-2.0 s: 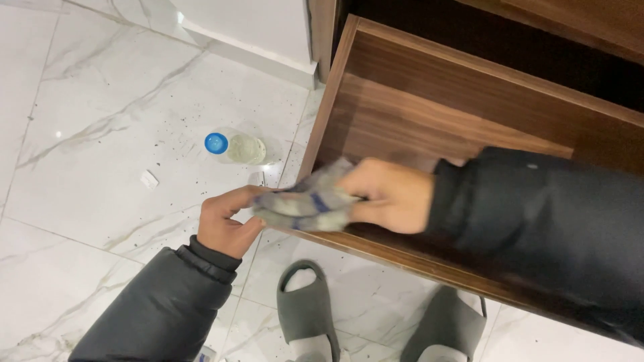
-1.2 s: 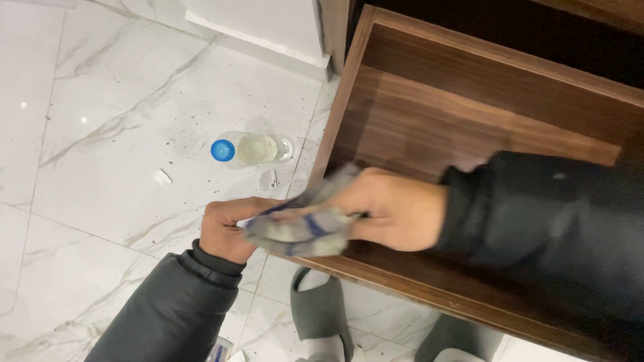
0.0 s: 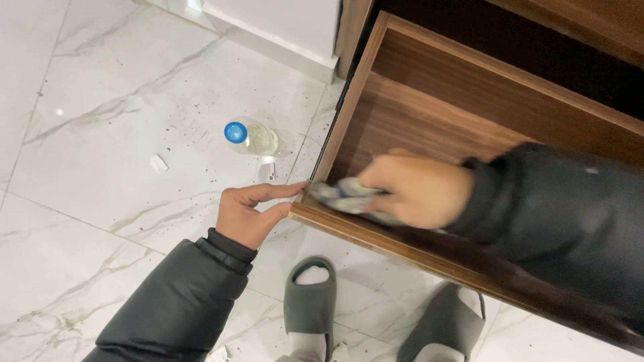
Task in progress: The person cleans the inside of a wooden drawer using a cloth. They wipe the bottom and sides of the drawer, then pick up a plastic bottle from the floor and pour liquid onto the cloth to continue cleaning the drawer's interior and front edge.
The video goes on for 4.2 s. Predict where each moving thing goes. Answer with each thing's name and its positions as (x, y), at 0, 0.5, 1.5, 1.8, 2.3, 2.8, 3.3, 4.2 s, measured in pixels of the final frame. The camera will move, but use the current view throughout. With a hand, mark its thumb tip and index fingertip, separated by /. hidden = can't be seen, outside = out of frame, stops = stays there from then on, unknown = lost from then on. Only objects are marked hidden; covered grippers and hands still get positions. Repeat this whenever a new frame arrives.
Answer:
grey cloth with blue stripes: (347, 197) (352, 222) (326, 211) (450, 271) (523, 309) (551, 335) (512, 312) (541, 321)
left hand: (301, 203)/(300, 188) (306, 204)/(308, 191) (300, 203)/(308, 198) (319, 217)/(326, 193) (325, 219)/(324, 187) (319, 205)/(316, 182) (316, 199)/(315, 180) (317, 195)/(313, 173)
right hand: (364, 203)/(361, 211) (371, 239)/(337, 231) (350, 234)/(293, 231) (465, 310)/(407, 282) (523, 361)/(454, 309) (493, 337)/(479, 297) (454, 292)/(458, 260) (503, 319)/(523, 285)

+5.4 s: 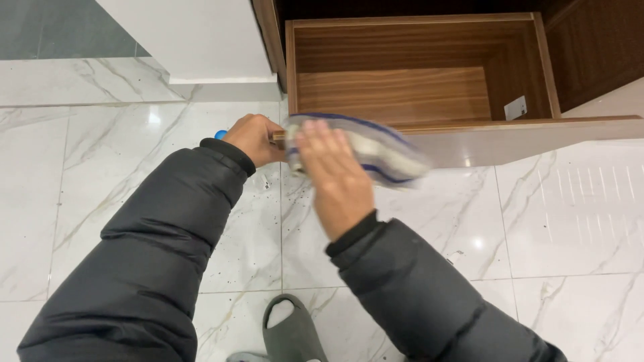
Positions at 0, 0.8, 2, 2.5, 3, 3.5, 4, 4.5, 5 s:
grey cloth with blue stripes: (354, 149) (456, 141) (512, 140) (519, 137) (497, 119) (477, 126) (526, 148) (530, 144) (474, 129)
left hand: (294, 158)/(291, 147) (294, 157)/(290, 147) (303, 159)/(296, 154) (311, 162)/(282, 161) (314, 162)/(270, 156) (311, 162)/(274, 159) (310, 161)/(281, 163) (300, 159)/(293, 145) (309, 159)/(272, 163)
right hand: (327, 159)/(296, 135) (435, 143)/(428, 116) (481, 134)/(478, 117) (489, 132)/(481, 125) (515, 131)/(517, 140) (513, 143)/(497, 148) (482, 142)/(456, 141) (479, 136)/(474, 125) (453, 141)/(451, 132)

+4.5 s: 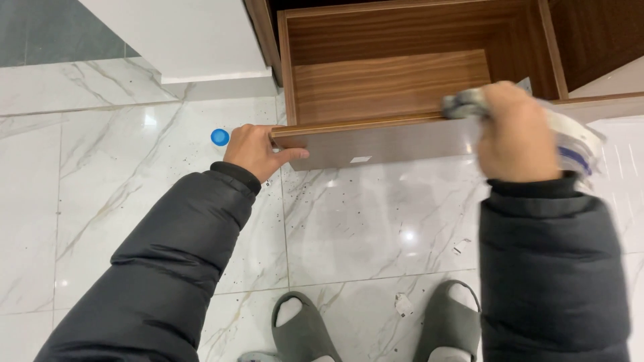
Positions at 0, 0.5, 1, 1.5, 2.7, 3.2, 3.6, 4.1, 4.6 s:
grey cloth with blue stripes: (538, 123) (479, 111) (485, 112) (491, 102) (363, 141) (346, 143) (486, 124) (507, 112) (534, 110)
left hand: (299, 153)/(291, 139) (308, 153)/(271, 159) (311, 154)/(269, 155) (309, 153)/(281, 157) (301, 158)/(284, 158) (285, 155)/(281, 159) (299, 159)/(294, 147) (300, 156)/(295, 142) (307, 156)/(282, 161)
right hand: (483, 118)/(478, 107) (458, 125)/(454, 116) (486, 125)/(480, 115) (487, 115)/(485, 109) (347, 151)/(310, 118) (335, 154)/(300, 123) (449, 130)/(447, 98) (497, 133)/(497, 100) (533, 154)/(514, 101)

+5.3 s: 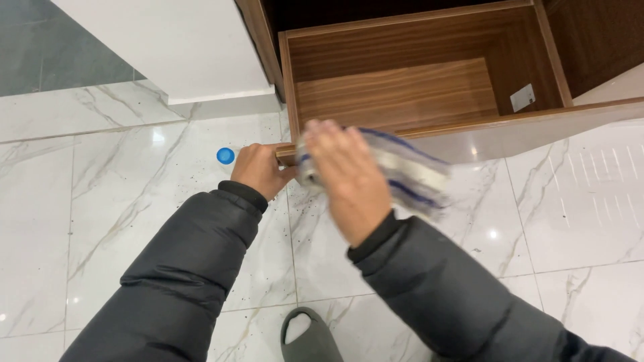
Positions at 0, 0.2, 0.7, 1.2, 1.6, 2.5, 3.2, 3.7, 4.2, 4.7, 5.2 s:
grey cloth with blue stripes: (374, 167) (328, 162) (350, 163) (412, 142) (394, 148) (536, 151) (584, 144) (569, 161) (569, 151) (557, 152) (574, 154)
left hand: (300, 169)/(295, 159) (290, 166)/(286, 158) (298, 167)/(294, 163) (296, 170)/(291, 162) (363, 177)/(346, 114) (435, 144)/(430, 139) (444, 146)/(427, 137) (451, 138)/(422, 136) (462, 139)/(438, 127) (458, 144)/(435, 137) (474, 145)/(440, 141)
right hand: (328, 161)/(305, 135) (299, 167)/(265, 143) (330, 164)/(300, 141) (401, 136)/(381, 111) (410, 157)/(407, 122) (494, 144)/(472, 112) (529, 130)/(521, 103) (512, 151)/(498, 123) (507, 144)/(495, 117) (508, 145)/(491, 120) (520, 149)/(507, 121)

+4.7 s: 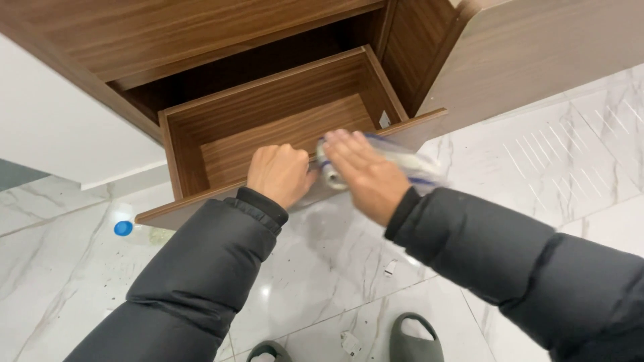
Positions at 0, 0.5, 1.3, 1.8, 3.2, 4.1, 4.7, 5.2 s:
grey cloth with blue stripes: (382, 163) (394, 161) (448, 135) (446, 143) (427, 125) (423, 133) (451, 146) (427, 152)
right hand: (346, 165)/(324, 149) (356, 166)/(337, 146) (421, 136)/(409, 110) (405, 136)/(390, 117) (418, 126)/(412, 116) (426, 128)/(415, 107) (410, 139)/(394, 119) (389, 152)/(371, 131)

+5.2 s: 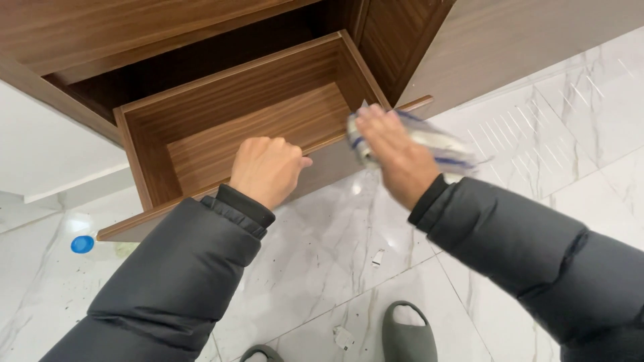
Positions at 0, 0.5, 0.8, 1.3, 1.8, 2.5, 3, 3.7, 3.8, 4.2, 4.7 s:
grey cloth with blue stripes: (415, 141) (377, 154) (436, 109) (452, 113) (419, 107) (393, 132) (420, 121) (344, 159) (364, 153) (377, 137) (382, 138)
left hand: (305, 159)/(282, 170) (297, 162)/(282, 170) (301, 165)/(285, 171) (300, 163)/(288, 169) (297, 165)/(287, 172) (289, 166)/(283, 173) (289, 165)/(289, 147) (298, 163)/(282, 158) (297, 164)/(281, 156) (296, 164)/(276, 162) (295, 162)/(279, 158)
right hand: (376, 143)/(356, 121) (342, 162)/(317, 144) (428, 111)/(415, 90) (425, 111)/(413, 90) (414, 108)/(410, 101) (348, 135)/(340, 132) (387, 125)/(373, 113) (347, 166)/(326, 148) (379, 147)/(356, 126) (381, 140)/(362, 120) (387, 145)/(367, 123)

